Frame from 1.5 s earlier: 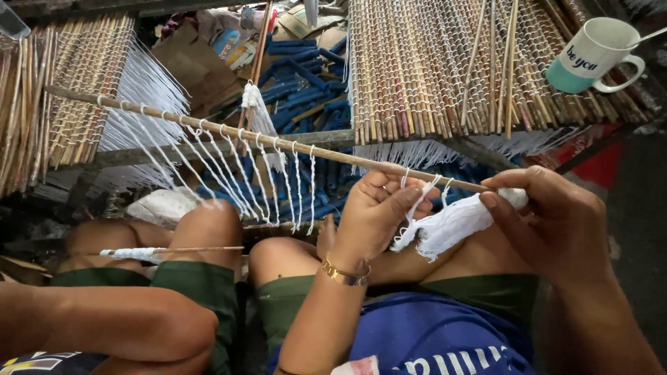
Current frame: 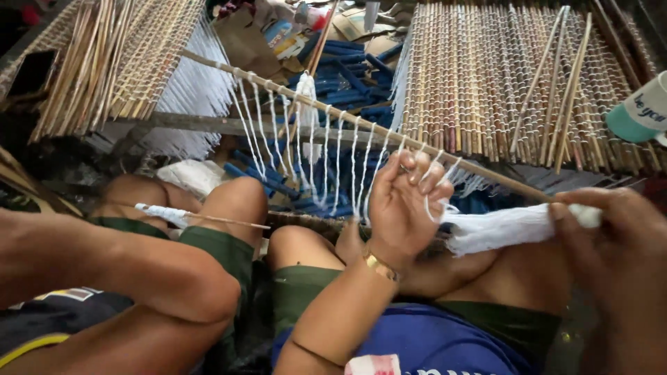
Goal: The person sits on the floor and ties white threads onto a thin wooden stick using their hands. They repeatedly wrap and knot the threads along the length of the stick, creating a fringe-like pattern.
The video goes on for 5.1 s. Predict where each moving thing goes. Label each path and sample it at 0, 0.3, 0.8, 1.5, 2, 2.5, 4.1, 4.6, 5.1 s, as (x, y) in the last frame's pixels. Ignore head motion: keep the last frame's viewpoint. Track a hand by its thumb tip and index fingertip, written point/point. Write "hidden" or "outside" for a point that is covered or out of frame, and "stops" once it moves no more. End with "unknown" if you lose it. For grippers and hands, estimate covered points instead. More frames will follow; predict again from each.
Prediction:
wooden stick with white thread fringe: (365, 125) (414, 85) (353, 117) (333, 118) (335, 109) (319, 106) (286, 151) (352, 171) (350, 141)
bundle of white threads: (511, 227) (552, 234) (522, 225) (505, 240) (505, 242) (510, 236) hidden (548, 293) (532, 271)
left hand: (397, 156)/(408, 168) (369, 203)/(377, 222) (502, 224)/(512, 209) (490, 210)/(502, 217) (485, 215)/(504, 219) (510, 225)/(503, 214) (386, 174)/(400, 173) (401, 192)/(410, 195) (467, 209)/(476, 214)
right hand: (558, 204)/(566, 195) (635, 180)/(635, 173) (592, 200)/(568, 198) (553, 218)/(542, 208) (558, 215)/(544, 208) (548, 215)/(538, 203) unknown

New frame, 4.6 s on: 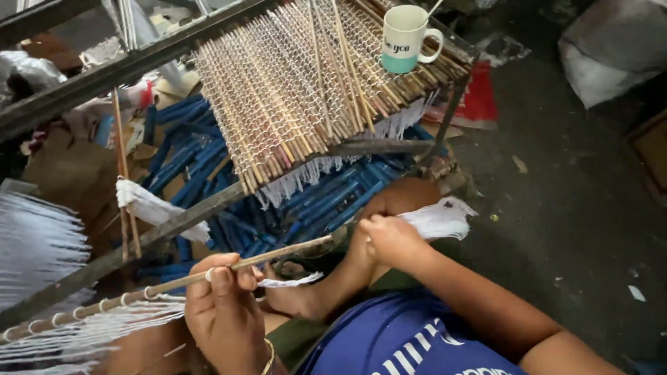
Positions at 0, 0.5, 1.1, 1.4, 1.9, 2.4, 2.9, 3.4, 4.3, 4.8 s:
wooden stick with white thread fringe: (146, 293) (92, 290) (67, 270) (69, 264) (63, 255) (68, 240) (67, 265) (72, 221) (238, 74) (208, 20)
bundle of white threads: (436, 220) (345, 267) stops
left hand: (216, 269)/(233, 260) (274, 246)/(291, 240) (300, 249)/(305, 240) (268, 239)/(270, 234) (314, 241)/(313, 235) (265, 236)/(279, 229) (264, 243)/(278, 266) (267, 245)/(292, 265) outside outside
right hand: (376, 244)/(373, 235) (311, 247)/(290, 245) (311, 239)/(314, 221) (312, 227)/(316, 218) (319, 213)/(315, 213) (324, 220)/(320, 209) (323, 223)/(312, 213) (344, 186)/(308, 176) unknown

